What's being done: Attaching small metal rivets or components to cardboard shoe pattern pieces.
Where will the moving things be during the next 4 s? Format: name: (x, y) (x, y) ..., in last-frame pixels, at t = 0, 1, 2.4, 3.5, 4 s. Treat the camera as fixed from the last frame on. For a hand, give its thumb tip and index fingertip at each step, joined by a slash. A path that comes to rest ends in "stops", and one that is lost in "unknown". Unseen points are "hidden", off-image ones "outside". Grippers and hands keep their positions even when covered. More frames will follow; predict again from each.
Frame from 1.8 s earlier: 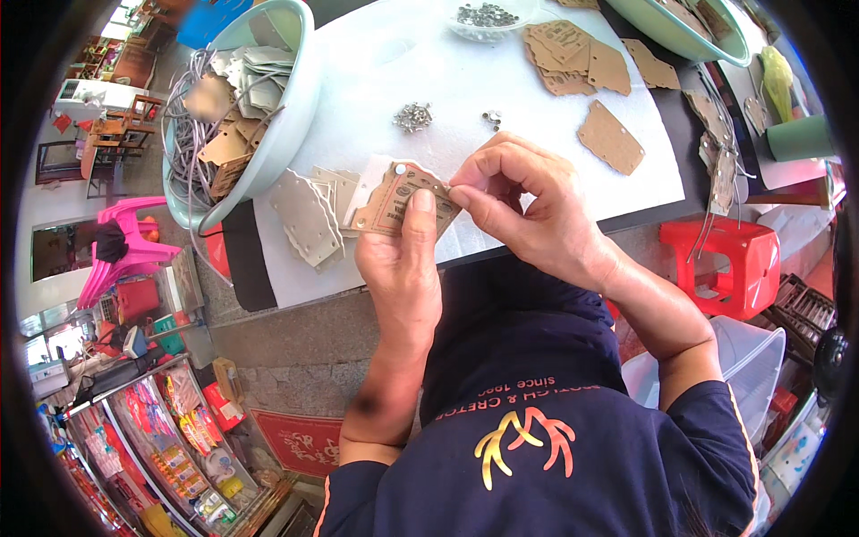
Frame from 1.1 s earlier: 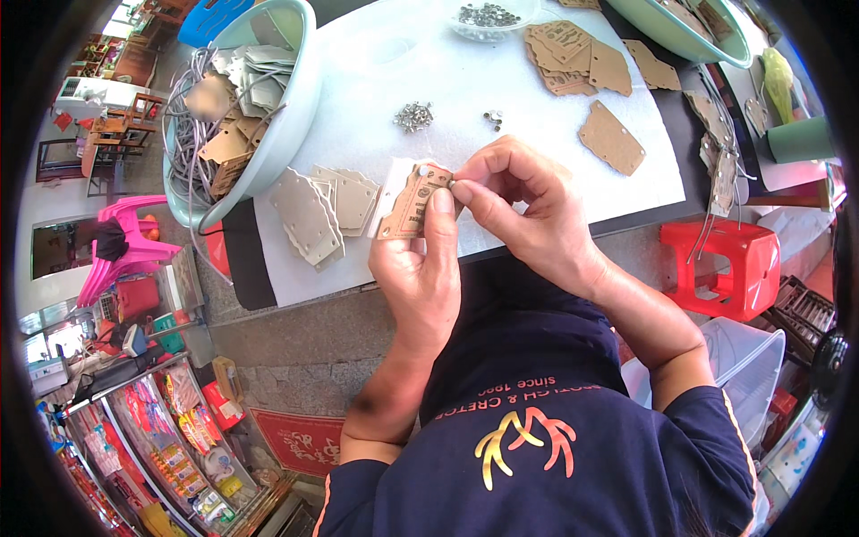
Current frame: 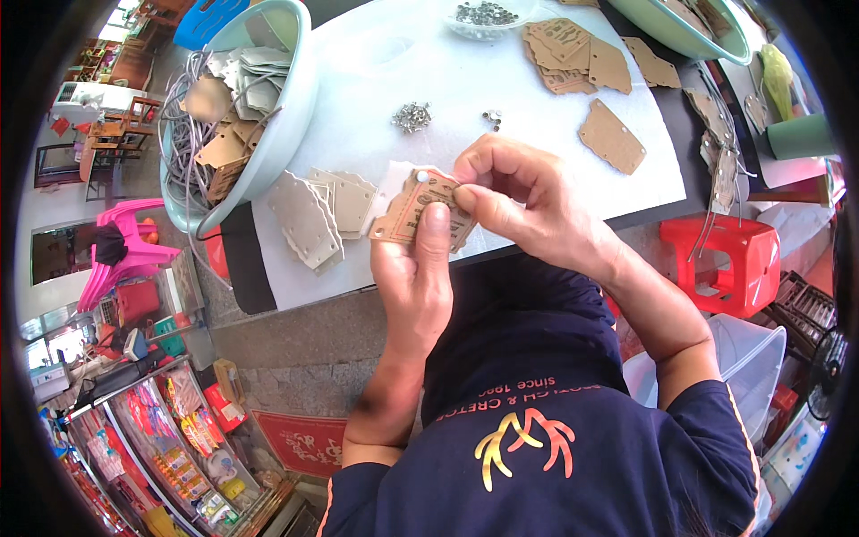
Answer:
riveted brown cardboard tag with grey backing: (416, 208) (395, 199) (413, 214) (387, 204) (375, 198)
left hand: (436, 207)/(443, 175) (425, 219)/(419, 182) (454, 235)/(449, 211) (414, 214)/(424, 202) (400, 211)/(410, 191)
right hand: (463, 193)/(457, 187) (461, 189)/(462, 209) (441, 98)/(446, 91) (472, 109)/(478, 107) (454, 172)/(461, 162)

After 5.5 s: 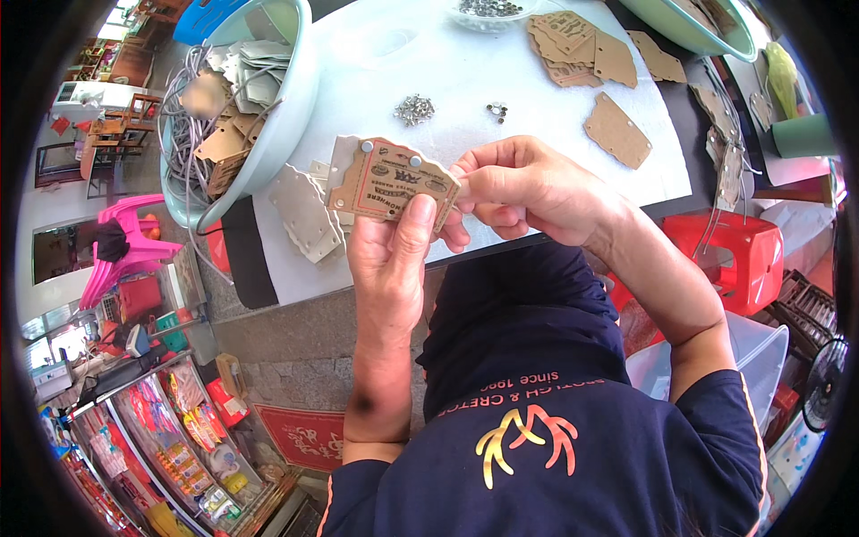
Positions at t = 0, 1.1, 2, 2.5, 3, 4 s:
riveted brown cardboard tag with grey backing: (392, 183) (394, 176) (393, 189) (406, 191) (410, 188) (389, 182)
left hand: (420, 201)/(424, 164) (429, 192)/(424, 153) (435, 198)/(436, 171) (444, 199)/(427, 168) (449, 203)/(438, 173) (431, 193)/(427, 171)
right hand: (461, 184)/(461, 207) (463, 170)/(452, 194) (463, 175)/(464, 187) (557, 98)/(546, 95) (495, 97)/(504, 90) (535, 151)/(537, 141)

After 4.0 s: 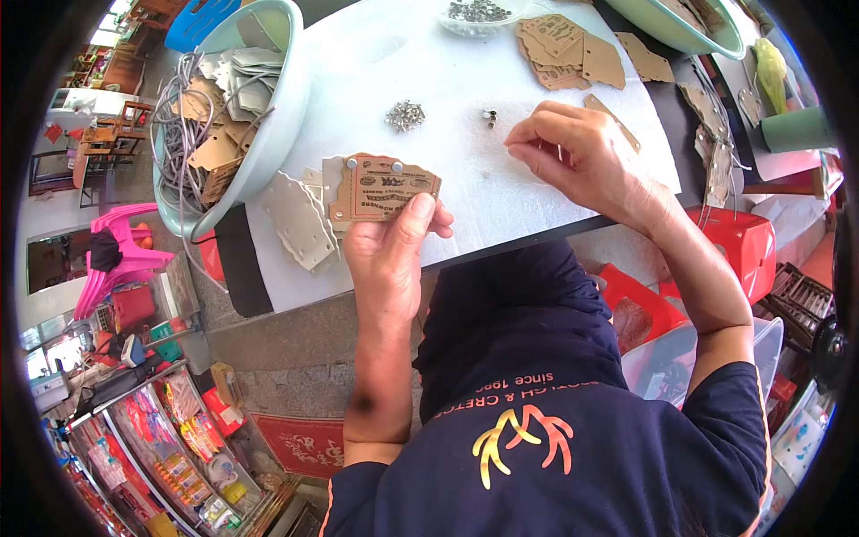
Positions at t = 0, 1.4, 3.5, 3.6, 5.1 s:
riveted brown cardboard tag with grey backing: (381, 189) (396, 185) (413, 177) (415, 178) hidden
left hand: (422, 200)/(418, 177) (431, 190)/(440, 182) (447, 196)/(427, 152) (449, 197)/(428, 152) (465, 211)/(465, 180)
right hand: (524, 155)/(526, 145) (465, 194)/(473, 187) (483, 156)/(469, 169) (483, 163)/(472, 175) (605, 66)/(610, 32)

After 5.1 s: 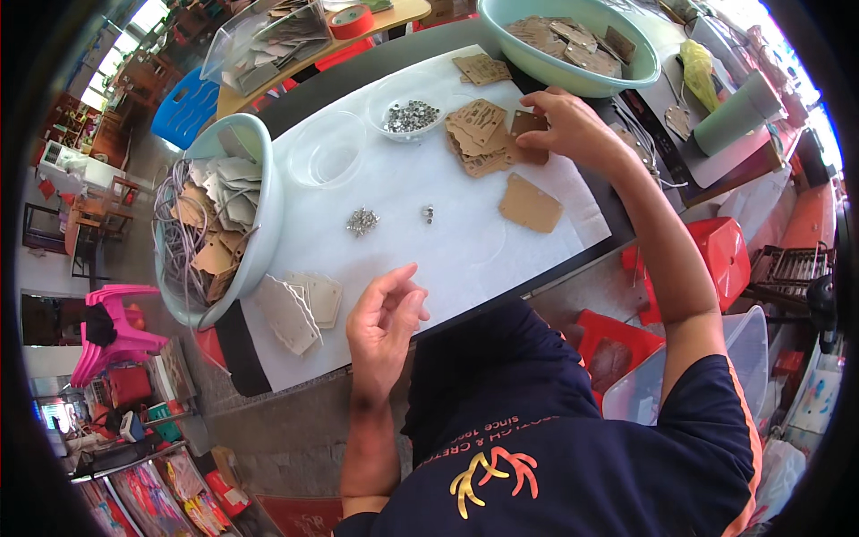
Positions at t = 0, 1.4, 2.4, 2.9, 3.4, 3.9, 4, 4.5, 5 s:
brown printed cardboard tag: (529, 136) (370, 367) (345, 347) (353, 328) (360, 318) (377, 316) (372, 305) (377, 310) (395, 323)
pale grey backing piece: (289, 315) (289, 315) (338, 286) (345, 290) (341, 303) (356, 317) (351, 308) (361, 316) (380, 330)
left hand: (415, 295)/(412, 270) (332, 382)/(346, 348) (323, 363)/(308, 336) (315, 337)/(313, 321) (328, 326)/(324, 310) (350, 322)/(299, 287) (355, 332)/(308, 285) (341, 331)/(346, 276) (360, 320)/(367, 279)
right hand: (525, 138)/(527, 102) (283, 288)/(293, 252) (356, 235)/(361, 248) (357, 254)/(363, 261) (363, 285)/(363, 286) (374, 307)/(353, 273) (375, 291)/(360, 259) (393, 290)/(386, 256) (393, 312)/(379, 294)

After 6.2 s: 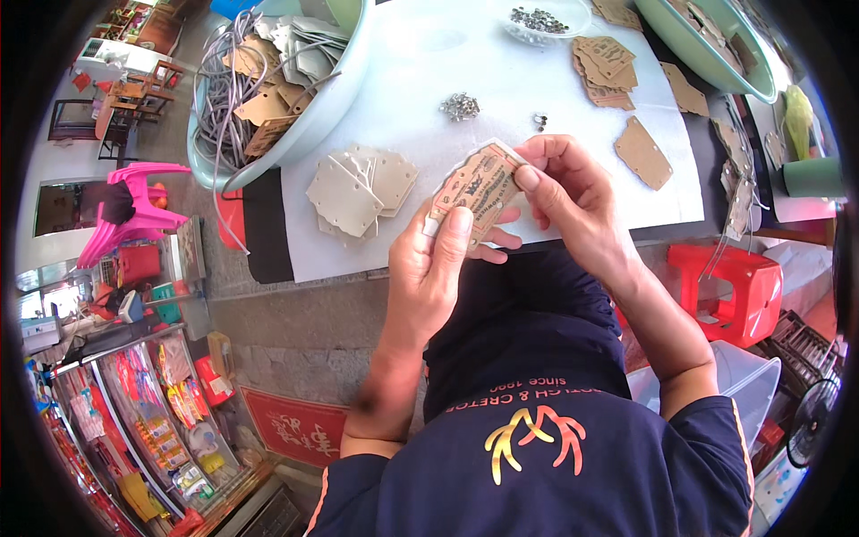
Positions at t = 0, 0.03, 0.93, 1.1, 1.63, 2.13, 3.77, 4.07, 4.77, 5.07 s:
brown printed cardboard tag: (478, 192) (479, 194) (516, 210) (542, 218) (509, 203) stops
pale grey backing piece: (471, 192) (472, 194) (481, 225) (500, 229) (487, 206) (478, 201) (469, 198) stops
left hand: (456, 205)/(482, 177) (459, 206)/(482, 179) (452, 219)/(500, 209) (462, 230)/(506, 220) (451, 207)/(491, 186) (459, 203)/(483, 178) (481, 198)/(492, 186) unknown
right hand: (524, 171)/(512, 158) (527, 173)/(514, 156) (548, 177)/(527, 173) (554, 187)/(529, 187) (552, 177)/(542, 174) (543, 199)/(544, 177) (487, 104)/(494, 97) (494, 104)/(498, 98) (485, 110)/(492, 101) (490, 104)/(501, 98)

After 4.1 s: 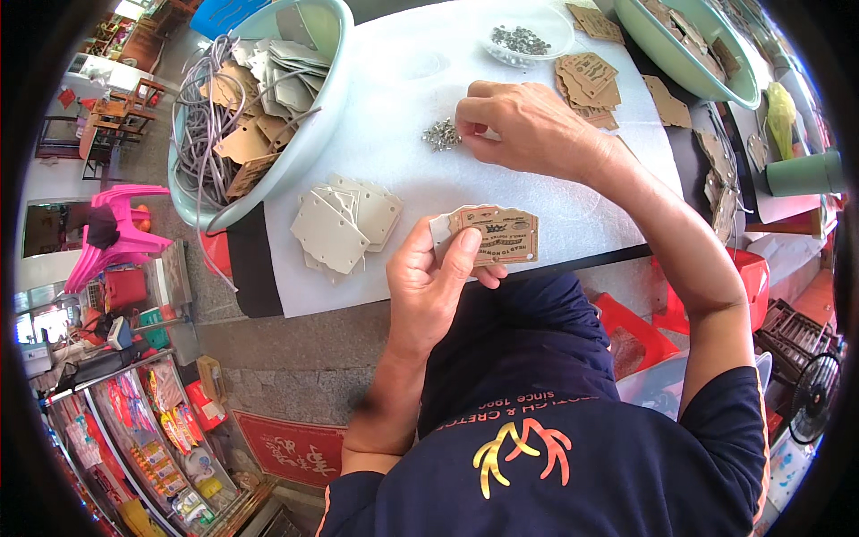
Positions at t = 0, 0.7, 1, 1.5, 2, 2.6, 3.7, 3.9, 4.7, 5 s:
brown printed cardboard tag: (492, 236) (493, 234) (492, 234) (494, 232) (495, 230) (523, 262) (526, 273) (523, 270) (502, 246) (496, 249)
pale grey backing piece: (456, 232) (456, 230) (455, 231) (456, 228) (458, 225) (488, 244) (491, 252) (488, 249) (467, 231) (460, 234)
right hand: (477, 131)/(481, 124) (468, 138)/(475, 128) (472, 131)/(483, 124) (488, 129)/(493, 122) (489, 138)/(493, 130) (500, 219)/(501, 217) (510, 228)/(515, 241) (517, 232)/(510, 235) (499, 223)/(493, 215) (507, 215)/(500, 205)

